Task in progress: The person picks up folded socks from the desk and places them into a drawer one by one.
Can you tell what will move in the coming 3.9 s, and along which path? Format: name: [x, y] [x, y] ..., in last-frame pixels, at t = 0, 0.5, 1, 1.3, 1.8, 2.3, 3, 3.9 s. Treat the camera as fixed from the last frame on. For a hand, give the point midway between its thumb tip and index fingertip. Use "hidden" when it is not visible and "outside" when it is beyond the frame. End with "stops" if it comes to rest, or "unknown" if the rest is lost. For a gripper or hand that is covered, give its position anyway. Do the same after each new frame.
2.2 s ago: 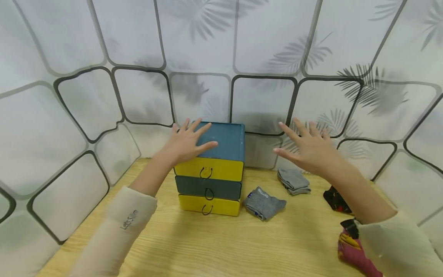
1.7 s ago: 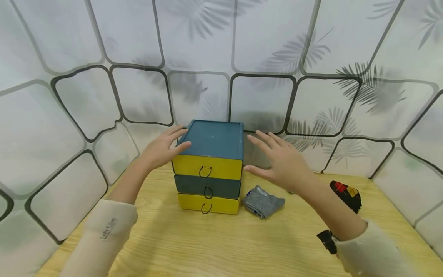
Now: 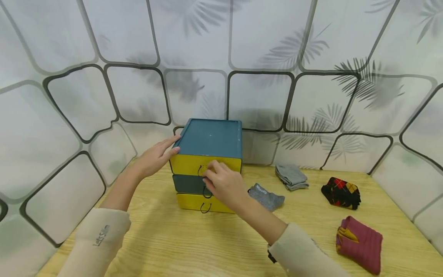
yellow drawer with black loop handle: [204, 165] [204, 165] [204, 166] [204, 167] [204, 168] [204, 169] [203, 170] [202, 175]
right hand: [203, 178] [203, 177] [203, 179] [203, 181] [203, 182] [203, 183] [202, 181] [200, 187]

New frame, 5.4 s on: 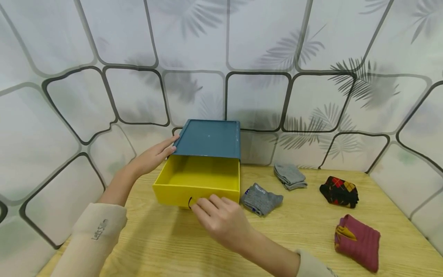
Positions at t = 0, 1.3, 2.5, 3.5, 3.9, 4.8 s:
yellow drawer with black loop handle: [199, 183] [197, 189] [196, 194] stops
right hand: [195, 205] [193, 217] [190, 227] [190, 231] [237, 177] [270, 202]

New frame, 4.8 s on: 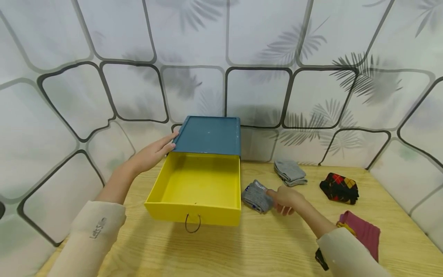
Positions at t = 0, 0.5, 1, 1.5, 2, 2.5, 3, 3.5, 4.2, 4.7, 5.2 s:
folded gray socks with white lettering: [258, 197] [257, 192] [256, 192] [255, 192] [256, 192] [263, 188] [271, 181] [274, 172] [274, 154] [244, 145] [210, 152]
right hand: [270, 199] [266, 195] [263, 193] [260, 192] [261, 193] [269, 186] [274, 181] [279, 169] [282, 154] [251, 144] [216, 148]

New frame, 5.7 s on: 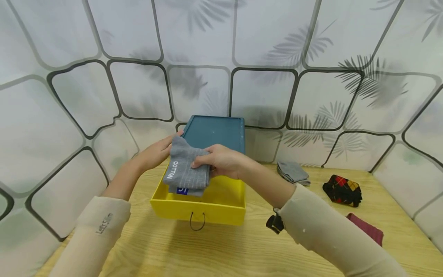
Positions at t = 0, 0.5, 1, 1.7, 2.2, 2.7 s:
folded gray socks with white lettering: [188, 168] [187, 180] [191, 177] stops
right hand: [192, 164] [192, 172] [198, 167] [199, 169] [229, 160] [303, 159]

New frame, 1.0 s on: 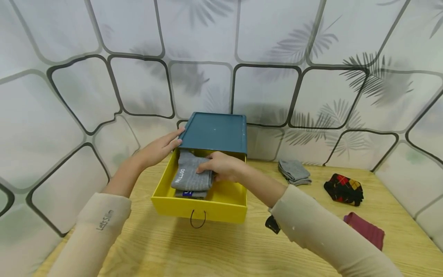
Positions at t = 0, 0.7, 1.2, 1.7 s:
right hand: [199, 165] [200, 167] [231, 158] [306, 158]

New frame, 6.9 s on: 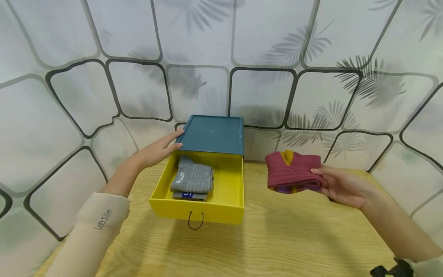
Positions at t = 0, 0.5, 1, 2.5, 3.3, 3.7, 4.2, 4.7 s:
folded maroon socks with yellow patch: [294, 172] [269, 161] [232, 163] [215, 183] [214, 187] [216, 178] stops
right hand: [309, 168] [284, 153] [245, 148] [213, 163] [214, 176] [198, 204] [188, 226] [190, 224]

